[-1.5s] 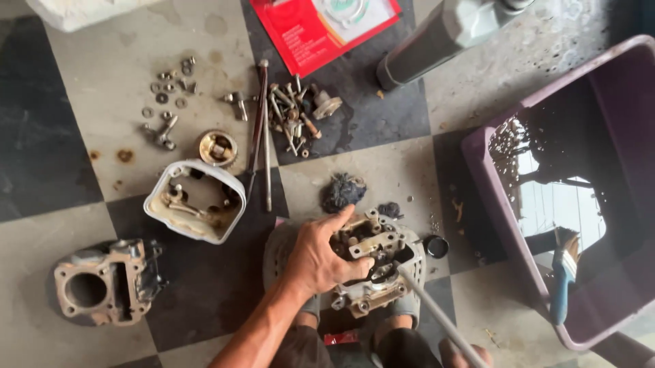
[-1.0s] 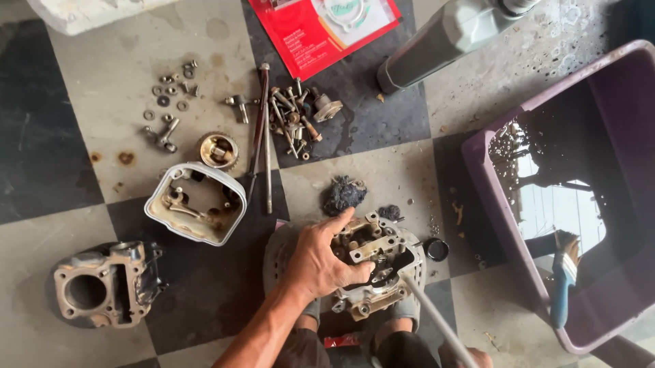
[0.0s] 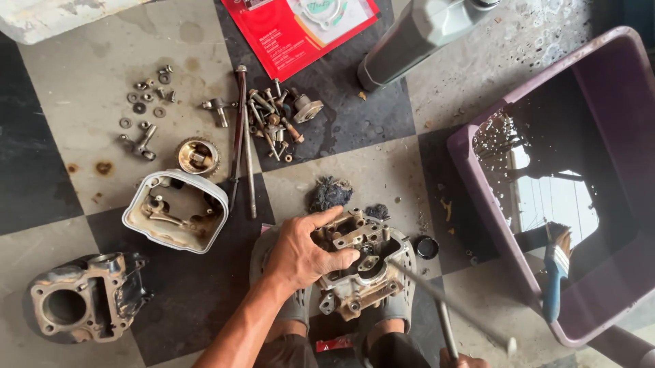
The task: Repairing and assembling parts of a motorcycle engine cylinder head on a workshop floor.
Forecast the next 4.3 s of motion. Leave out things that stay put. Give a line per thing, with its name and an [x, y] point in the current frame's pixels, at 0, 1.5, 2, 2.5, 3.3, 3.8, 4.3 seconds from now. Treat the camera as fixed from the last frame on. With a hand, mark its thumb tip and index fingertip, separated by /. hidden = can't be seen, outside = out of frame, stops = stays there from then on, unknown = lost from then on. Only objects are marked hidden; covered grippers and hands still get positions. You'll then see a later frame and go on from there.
metal T-handle socket wrench: [441, 301] hidden hidden [479, 266] [489, 306] [496, 333] [427, 263]
left hand: [356, 259]/[339, 208] [357, 266]/[342, 209] [352, 271]/[313, 192] [342, 307]/[352, 209] [349, 281]/[338, 188] [348, 269]/[345, 221] [348, 299]/[349, 228]

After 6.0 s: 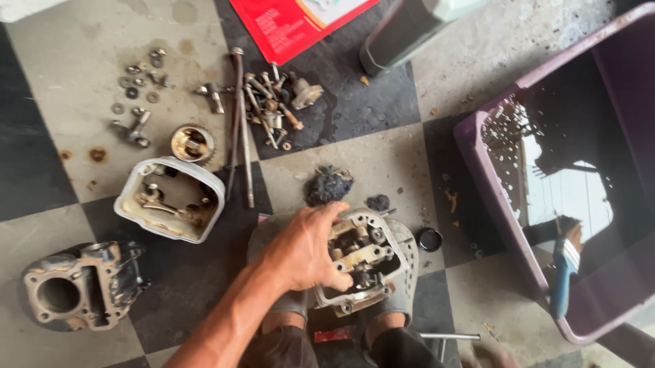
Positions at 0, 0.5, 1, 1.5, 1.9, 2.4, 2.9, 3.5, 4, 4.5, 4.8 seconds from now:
metal engine cylinder head: [359, 261] [357, 257] [355, 255] [356, 254] [356, 257] [359, 257] [355, 256] [355, 258] [356, 257] [356, 243] [363, 240]
left hand: [347, 282]/[343, 205] [338, 278]/[337, 192] [341, 276]/[337, 192] [338, 283]/[341, 200] [341, 287]/[346, 198] [340, 290]/[346, 202] [341, 285]/[350, 200] [342, 278]/[342, 206] [347, 279]/[339, 210] [351, 259]/[334, 196] [353, 261]/[341, 201]
right hand: [462, 339]/[476, 325] [376, 299]/[353, 268] [378, 296]/[357, 266] [377, 289]/[358, 264] [354, 289]/[365, 268] [356, 286]/[370, 274] [358, 284]/[373, 277] [356, 285]/[371, 273] [358, 285]/[371, 275] [362, 262]/[373, 251] [389, 278]/[366, 249]

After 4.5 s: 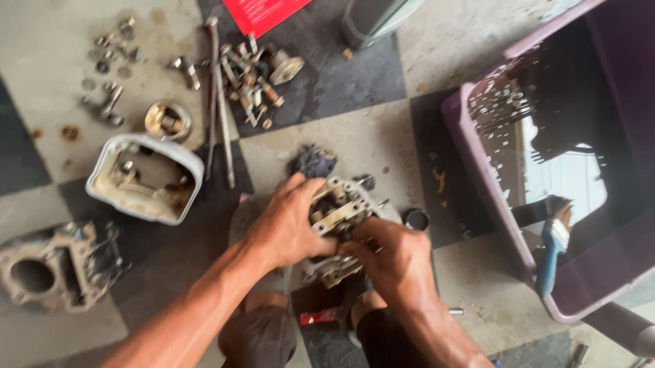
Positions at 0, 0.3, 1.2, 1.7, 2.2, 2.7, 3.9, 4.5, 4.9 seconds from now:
left hand: [336, 243]/[319, 179] [338, 245]/[326, 184] [334, 242]/[325, 186] [335, 248]/[320, 182] [335, 246]/[320, 186] [339, 241]/[320, 184] [332, 237]/[320, 191] [335, 232]/[322, 185] [338, 236]/[325, 190]
right hand: [347, 246]/[359, 234] [375, 261]/[351, 232] [354, 249]/[353, 225] [357, 249]/[356, 230] [357, 245]/[364, 189] [350, 242]/[362, 195] [418, 279]/[442, 266] unknown

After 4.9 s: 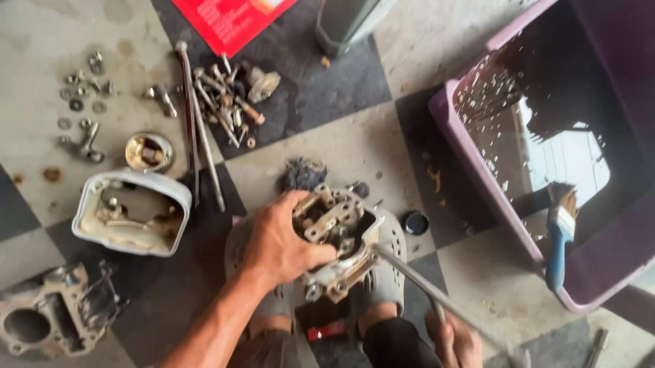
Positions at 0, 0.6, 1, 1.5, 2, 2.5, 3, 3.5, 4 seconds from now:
metal T-handle socket wrench: hidden [400, 260] [420, 264] [395, 252] [385, 259] [447, 262] [459, 269] [446, 280] [412, 234]
left hand: [328, 251]/[313, 206] [328, 246]/[311, 201] [328, 248]/[313, 204] [330, 244]/[311, 203] [325, 244]/[307, 200] [321, 246]/[301, 201] [328, 254]/[283, 199] [334, 241]/[304, 204] [319, 189]/[302, 212]

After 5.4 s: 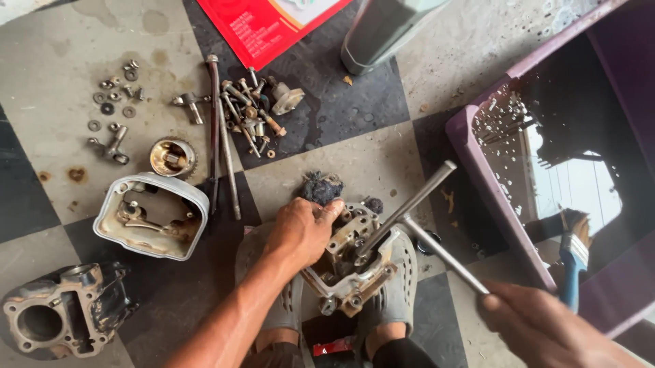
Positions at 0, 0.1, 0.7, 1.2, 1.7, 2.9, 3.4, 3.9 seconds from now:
metal T-handle socket wrench: [403, 214] [442, 174] [454, 190] [420, 284] [491, 292] [397, 262] [399, 274] [401, 285]
left hand: [341, 199]/[325, 219] [341, 199]/[325, 219] [340, 199]/[324, 231] [341, 200]/[316, 219] [337, 203]/[318, 235] [336, 197]/[316, 229] [347, 211]/[320, 223] [356, 237]/[328, 216]
right hand: [509, 329]/[502, 292] [509, 335]/[496, 297] [502, 307]/[507, 302] [445, 321]/[451, 311] [436, 319]/[436, 306] [417, 312]/[427, 296] unknown

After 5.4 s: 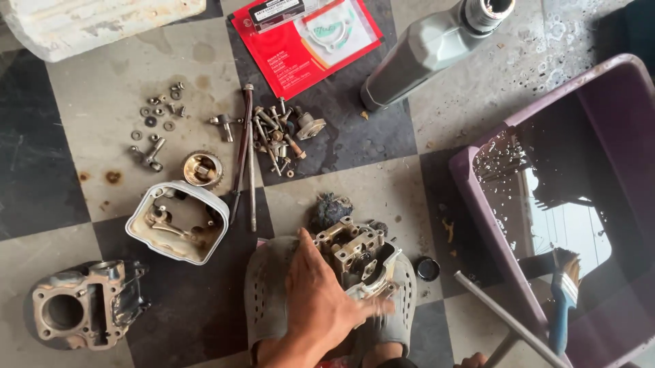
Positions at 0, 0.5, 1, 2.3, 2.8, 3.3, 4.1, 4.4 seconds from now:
metal engine cylinder head: [358, 261] [364, 266] [363, 271] [370, 244] [368, 267] [355, 258] [365, 251] [360, 245]
metal T-handle socket wrench: hidden hidden hidden [518, 292] [540, 293] [477, 320] [423, 272] [426, 270]
left hand: [389, 306]/[304, 227] [368, 295]/[327, 238] [378, 348]/[379, 329] [352, 272]/[353, 199] [349, 266]/[346, 223] [334, 245]/[333, 237] [347, 230]/[337, 215] [383, 270]/[315, 214]

